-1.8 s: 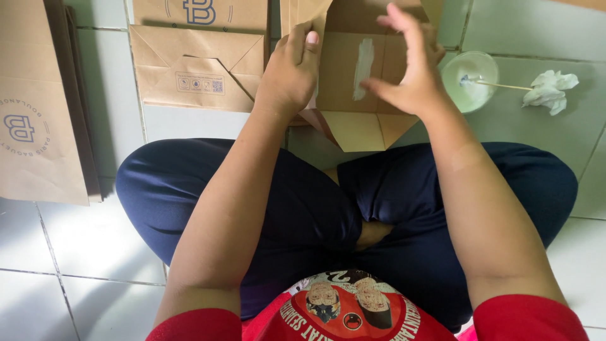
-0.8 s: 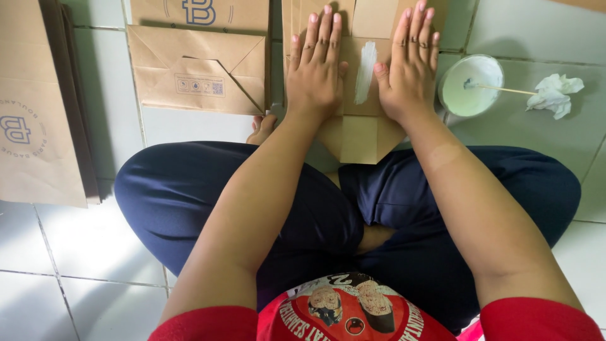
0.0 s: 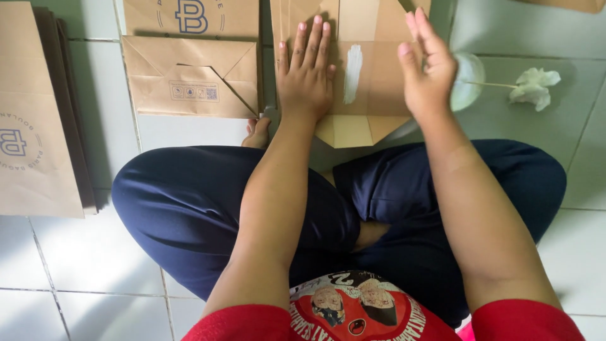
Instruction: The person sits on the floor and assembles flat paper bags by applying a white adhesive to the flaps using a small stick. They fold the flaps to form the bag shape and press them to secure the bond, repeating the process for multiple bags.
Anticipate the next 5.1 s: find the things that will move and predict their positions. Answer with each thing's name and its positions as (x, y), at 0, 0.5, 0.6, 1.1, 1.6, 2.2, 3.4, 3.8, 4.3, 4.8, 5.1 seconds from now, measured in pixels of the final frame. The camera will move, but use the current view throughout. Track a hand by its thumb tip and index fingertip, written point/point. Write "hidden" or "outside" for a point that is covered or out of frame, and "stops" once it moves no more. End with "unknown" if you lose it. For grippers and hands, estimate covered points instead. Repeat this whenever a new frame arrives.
brown paper bag with unfolded bottom flaps: (351, 76) (347, 78) (344, 80) (342, 78) (346, 82) (345, 81) (335, 72) (344, 79) (343, 76) stops
small wooden glue stick: (488, 84) (488, 84) (488, 84) (488, 84) (488, 84) (488, 84) (488, 84) (479, 100) (479, 88) (477, 79) (467, 78)
left hand: (331, 63)/(326, 25) (354, 75)/(364, 59) (367, 87)/(374, 74) (378, 105)/(381, 78) (374, 88)/(368, 60) (382, 83)/(377, 44) (417, 134)/(410, 91) (423, 143)/(422, 98) (430, 156)/(420, 107) (427, 156)/(414, 106) (425, 157)/(412, 108)
right hand: (405, 42)/(422, 15) (554, 51)/(588, 29) (503, 62)/(533, 36) (400, 76)/(398, 49) (396, 76)/(405, 50) (442, 59)/(438, 41) (491, 52)/(499, 37) (498, 103)/(495, 115) (499, 80)/(495, 82) (488, 71)/(502, 61) (475, 73)/(480, 72)

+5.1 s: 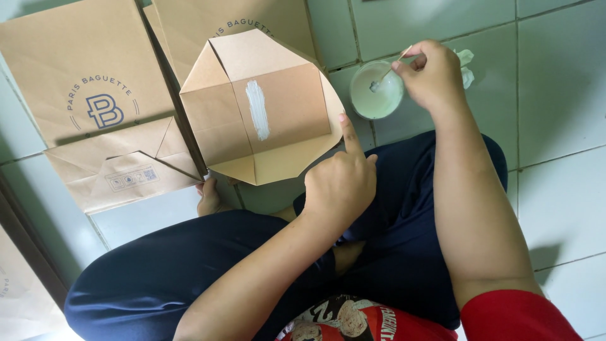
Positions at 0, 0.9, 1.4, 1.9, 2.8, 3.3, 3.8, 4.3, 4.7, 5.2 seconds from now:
brown paper bag with unfolded bottom flaps: (260, 111) (263, 111) (262, 110) (262, 110) (261, 107) (271, 106) (274, 109) (276, 110) (282, 104) (285, 103)
small wooden glue stick: (392, 67) (393, 77) (384, 93) (384, 97) (410, 75) (361, 81) (331, 77) (330, 84) (330, 91) (327, 107)
left hand: (372, 159)/(342, 119) (377, 159)/(345, 115) (377, 158)/(345, 113) (376, 156)/(345, 110) (374, 151)/(343, 108) (374, 141)/(354, 105) (372, 140)/(365, 125) (367, 140)/(339, 121) (375, 147)/(344, 122) (378, 154)/(344, 124)
right hand: (396, 63)/(401, 60) (401, 69)/(399, 66) (390, 77)/(402, 89) (397, 78)/(416, 91) (439, 59)/(444, 80) (388, 54)/(409, 82) (337, 68)/(354, 87) (326, 82)/(345, 96) (330, 82)/(344, 92) (323, 98)/(334, 102)

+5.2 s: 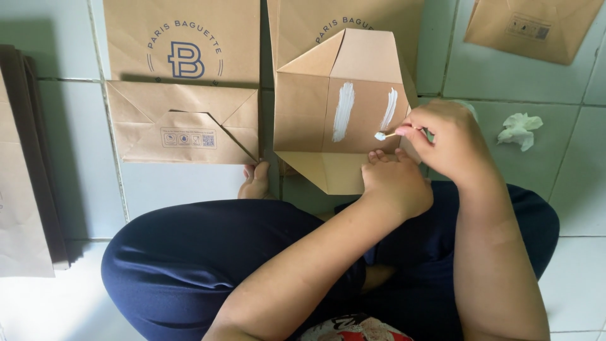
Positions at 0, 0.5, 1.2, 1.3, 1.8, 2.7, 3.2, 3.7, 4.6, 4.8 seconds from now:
small wooden glue stick: (400, 133) (408, 112) (405, 131) (404, 140) (408, 119) (404, 137) (404, 137) (414, 115) (409, 145) (436, 124)
left hand: (425, 189)/(395, 151) (420, 193)/(394, 152) (417, 186)/(395, 154) (417, 187)/(396, 154) (416, 188)/(395, 154) (417, 190)/(396, 156) (417, 190)/(396, 155) (417, 191)/(396, 157) (418, 192)/(397, 156) (412, 189)/(395, 155)
right hand: (403, 124)/(414, 131) (411, 105)/(420, 121) (412, 123)/(413, 138) (410, 130)/(410, 144) (419, 114)/(418, 135) (412, 126)/(418, 142) (407, 126)/(409, 141) (426, 112)/(433, 139) (413, 130)/(421, 148) (471, 117)/(476, 131)

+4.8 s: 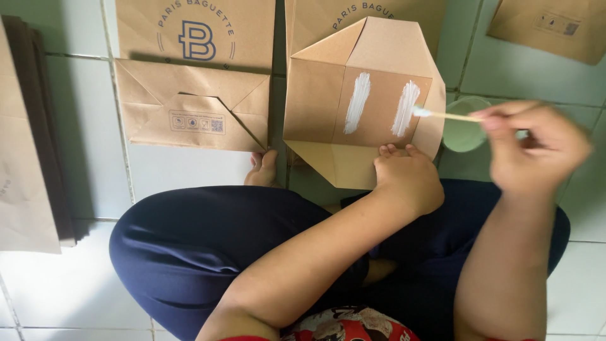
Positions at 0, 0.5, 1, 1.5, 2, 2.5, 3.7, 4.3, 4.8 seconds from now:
brown paper bag with unfolded bottom flaps: (362, 105) (349, 108) (374, 115) (337, 106) (339, 101) (340, 102) (367, 95) (375, 98) (381, 108)
small wooden glue stick: (453, 117) (479, 118) (481, 116) (457, 122) (457, 122) (457, 122) (470, 112) (461, 131) (465, 127)
left hand: (422, 183)/(406, 148) (420, 161)/(393, 148) (419, 109)/(388, 123) (284, 61)/(268, 26) (316, 81)/(305, 40) (320, 85)/(315, 49) (291, 49)/(279, 17) (300, 47)/(289, 23) (283, 55)/(276, 23)
right hand: (491, 110)/(495, 125) (497, 111)/(515, 127) (510, 99)/(535, 115) (407, 88)/(406, 60) (370, 86)/(378, 49) (348, 99)/(367, 54) (476, 112)/(476, 112) (465, 125)/(475, 139) (483, 114)/(500, 140)

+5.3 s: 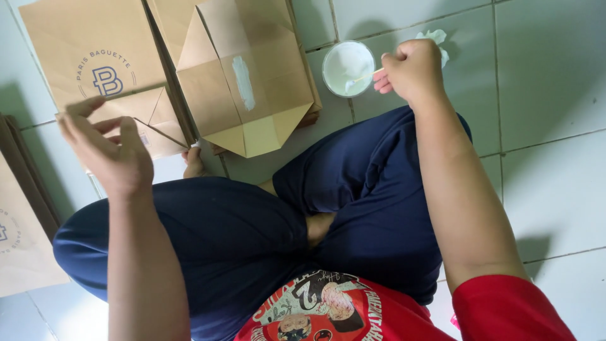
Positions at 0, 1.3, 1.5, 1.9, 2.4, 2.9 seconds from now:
brown paper bag with unfolded bottom flaps: (244, 84) (244, 84) (244, 84) (244, 84) (244, 84) (246, 71)
small wooden glue stick: (371, 75) (362, 90) (362, 92) (365, 85) (325, 32) (259, 49)
left hand: (121, 126)/(105, 101) (168, 113)/(169, 97) (169, 113)/(169, 98) (173, 111)/(174, 97) (211, 105)/(208, 82) (247, 92)/(231, 70)
right hand: (389, 60)/(401, 74) (377, 83)/(370, 94) (376, 88)/(368, 98) (375, 81)/(370, 94) (344, 40)/(338, 42) (273, 49)/(269, 55)

